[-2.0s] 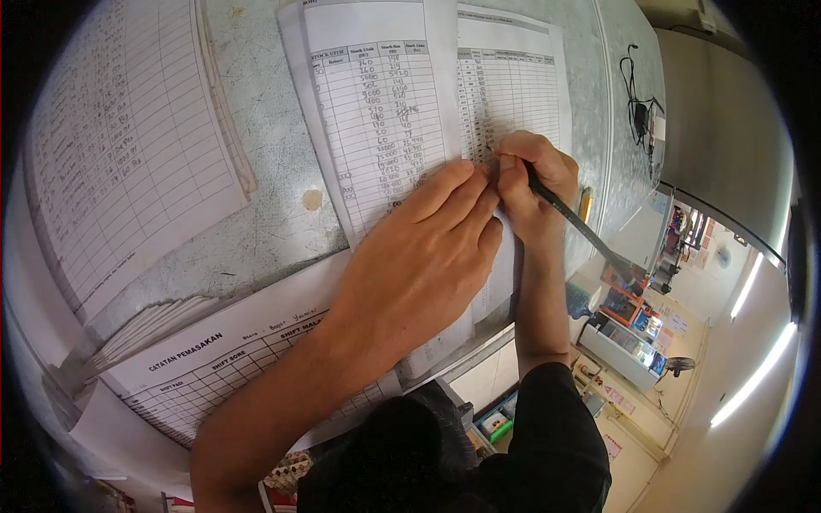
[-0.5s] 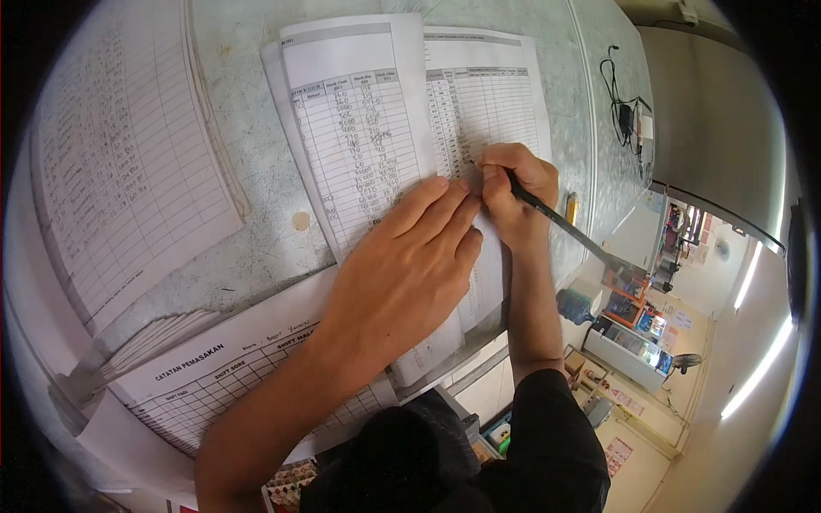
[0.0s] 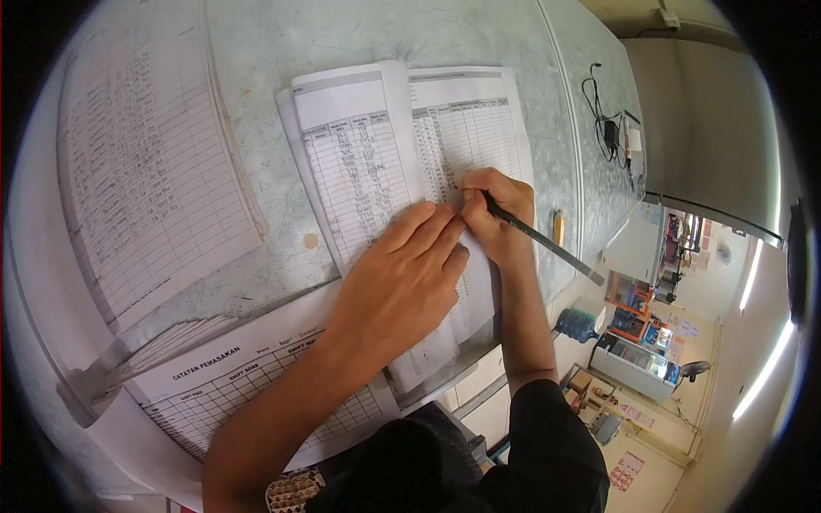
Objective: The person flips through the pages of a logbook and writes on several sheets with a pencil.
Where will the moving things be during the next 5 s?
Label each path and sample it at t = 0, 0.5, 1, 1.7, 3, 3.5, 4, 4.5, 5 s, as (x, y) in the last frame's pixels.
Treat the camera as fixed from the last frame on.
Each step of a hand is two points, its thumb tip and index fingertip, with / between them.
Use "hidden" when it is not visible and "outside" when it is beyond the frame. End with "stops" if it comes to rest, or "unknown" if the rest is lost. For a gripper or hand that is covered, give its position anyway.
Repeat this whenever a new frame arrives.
black pencil: (534, 235) (563, 198) (561, 161) (537, 189) (533, 193) (532, 192) (537, 191) stops
logbook with folded page: (408, 192) (419, 196) (444, 179) (422, 187) stops
left hand: (444, 275)/(451, 249) (455, 266)/(465, 245) (460, 304)/(468, 257) (444, 307)/(456, 259) (438, 327)/(448, 262) stops
right hand: (467, 194)/(465, 189) (500, 160)/(494, 161) (495, 133)/(492, 134) (480, 154)/(482, 144) (462, 161)/(459, 160) (466, 160)/(458, 162) (471, 156)/(462, 157) stops

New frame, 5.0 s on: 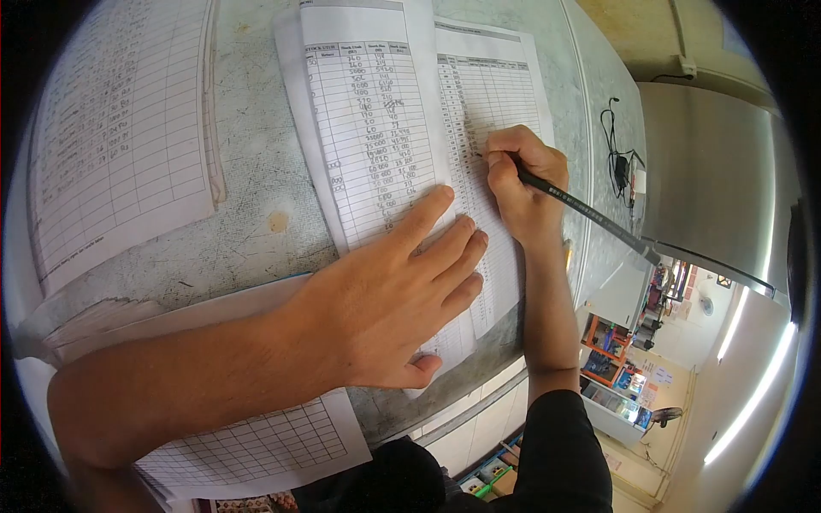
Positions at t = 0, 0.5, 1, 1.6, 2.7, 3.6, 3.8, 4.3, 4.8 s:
black pencil: (570, 200) (575, 214) (569, 216) stops
right hand: (496, 157)/(487, 155) (510, 160)/(505, 157) (493, 165)/(489, 160) (484, 169)/(484, 161) (503, 169)/(499, 165) (498, 172)/(495, 169) (494, 173)/(493, 170) stops

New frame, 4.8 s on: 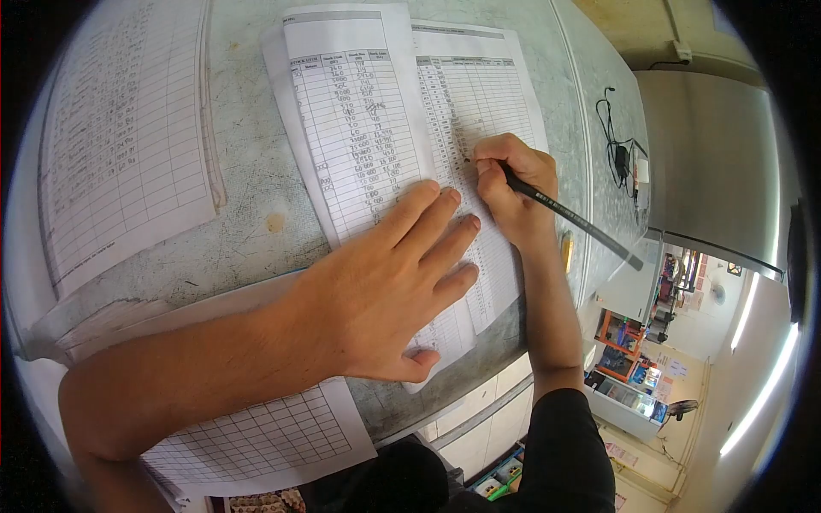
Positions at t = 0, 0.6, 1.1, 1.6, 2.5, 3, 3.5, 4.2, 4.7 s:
black pencil: (558, 209) (564, 214) (561, 217) (556, 218) (557, 217) (560, 213) (563, 209) (575, 209) (566, 222)
left hand: (438, 354)/(458, 270) (434, 351)/(456, 266) (435, 350)/(457, 255) (437, 350)/(453, 250) (430, 347)/(448, 252) (431, 347)/(450, 251) (434, 345)/(454, 251) (431, 344)/(454, 274) (433, 348)/(460, 275)
right hand: (477, 165)/(477, 159) (494, 166)/(487, 163) (490, 171)/(483, 168) (484, 170)/(476, 170) (484, 171)/(473, 169) (479, 170)/(478, 167) (483, 165)/(482, 161) (507, 162)/(506, 159) (490, 174)/(487, 171)

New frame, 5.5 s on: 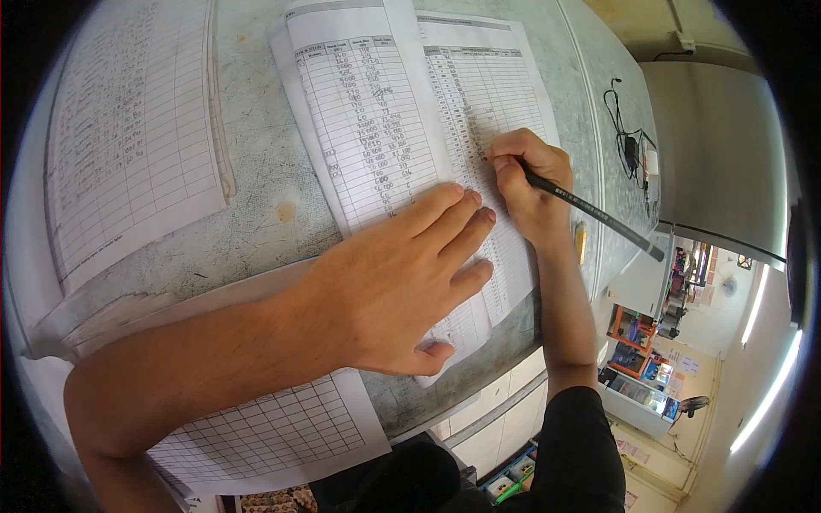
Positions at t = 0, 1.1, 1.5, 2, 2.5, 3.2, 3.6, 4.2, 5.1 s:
black pencil: (577, 203) (584, 210) (572, 214) (572, 212) (575, 211) (570, 220) (572, 220) (578, 191) (577, 203)
left hand: (445, 337)/(468, 260) (445, 329)/(472, 268) (448, 338)/(481, 292) (438, 343)/(473, 289) (438, 341)/(475, 287) (439, 342)/(476, 287) (435, 346)/(474, 288) (432, 340)/(465, 285) (442, 334)/(467, 269)
right hand: (493, 161)/(492, 158) (513, 168)/(506, 167) (500, 169)/(494, 164) (495, 169)/(493, 165) (499, 167)/(494, 162) (495, 175)/(493, 169) (495, 175)/(493, 169) (539, 145)/(540, 124) (512, 167)/(513, 153)

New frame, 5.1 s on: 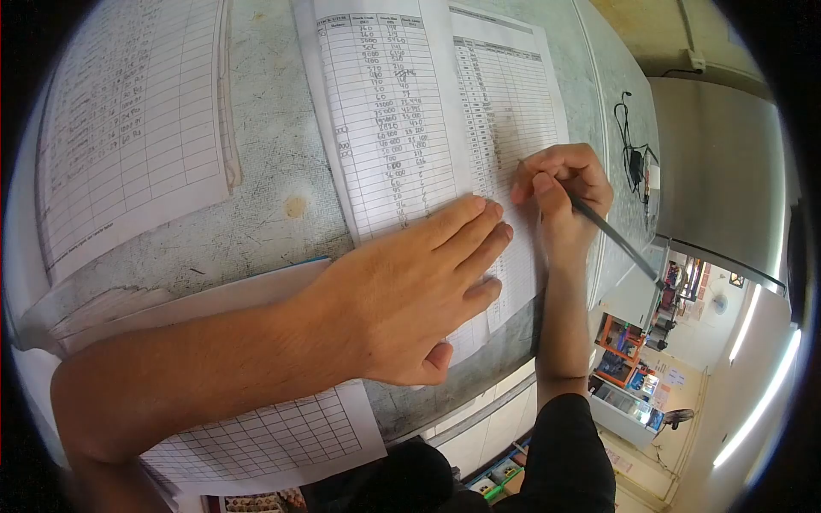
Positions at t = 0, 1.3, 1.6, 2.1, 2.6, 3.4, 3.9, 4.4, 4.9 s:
black pencil: (594, 217) (585, 228) (602, 222) (588, 225) (596, 217) (573, 238) (574, 238) (578, 236) (587, 229)
left hand: (450, 341)/(479, 275) (444, 347)/(478, 280) (444, 344)/(477, 277) (452, 341)/(470, 271) (451, 343)/(468, 274) (439, 343)/(467, 285) (433, 340)/(464, 281) (441, 339)/(472, 278) (446, 337)/(463, 273)
right hand: (532, 175)/(534, 161) (512, 184)/(509, 177) (532, 171)/(526, 167) (533, 183)/(539, 166) (540, 189)/(552, 168) (510, 188)/(502, 182) (509, 188)/(501, 181) (510, 185)/(506, 180) (526, 182)/(521, 179)

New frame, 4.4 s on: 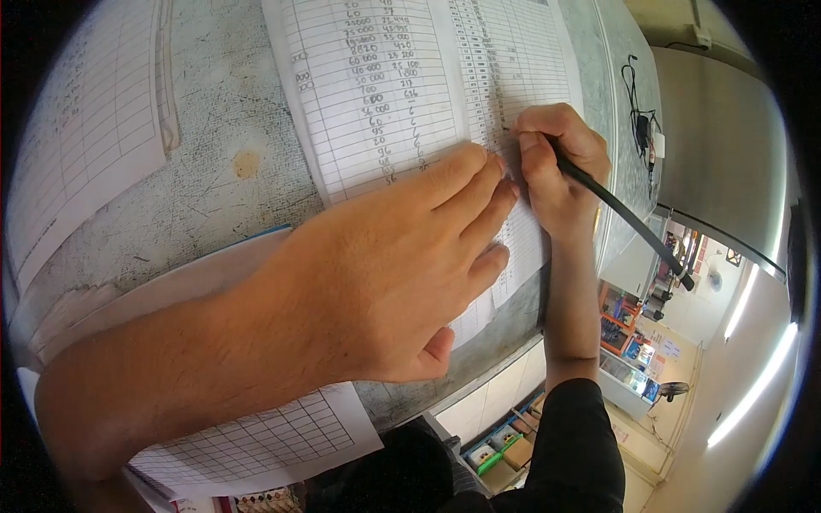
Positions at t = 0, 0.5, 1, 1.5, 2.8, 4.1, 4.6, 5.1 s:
black pencil: (603, 195) (611, 188) (608, 194) (617, 174) (608, 186) (609, 196) (612, 198) (616, 193)
left hand: (444, 316)/(481, 242) (451, 315)/(469, 237) (459, 321)/(491, 264) (442, 347)/(481, 280) (433, 347)/(481, 277) (431, 342)/(476, 278) (429, 343)/(475, 277) (440, 351)/(466, 274)
right hand: (523, 134)/(518, 128) (541, 131)/(535, 127) (539, 137)/(533, 135) (545, 125)/(535, 118) (529, 124)/(520, 123) (534, 136)/(528, 131) stops

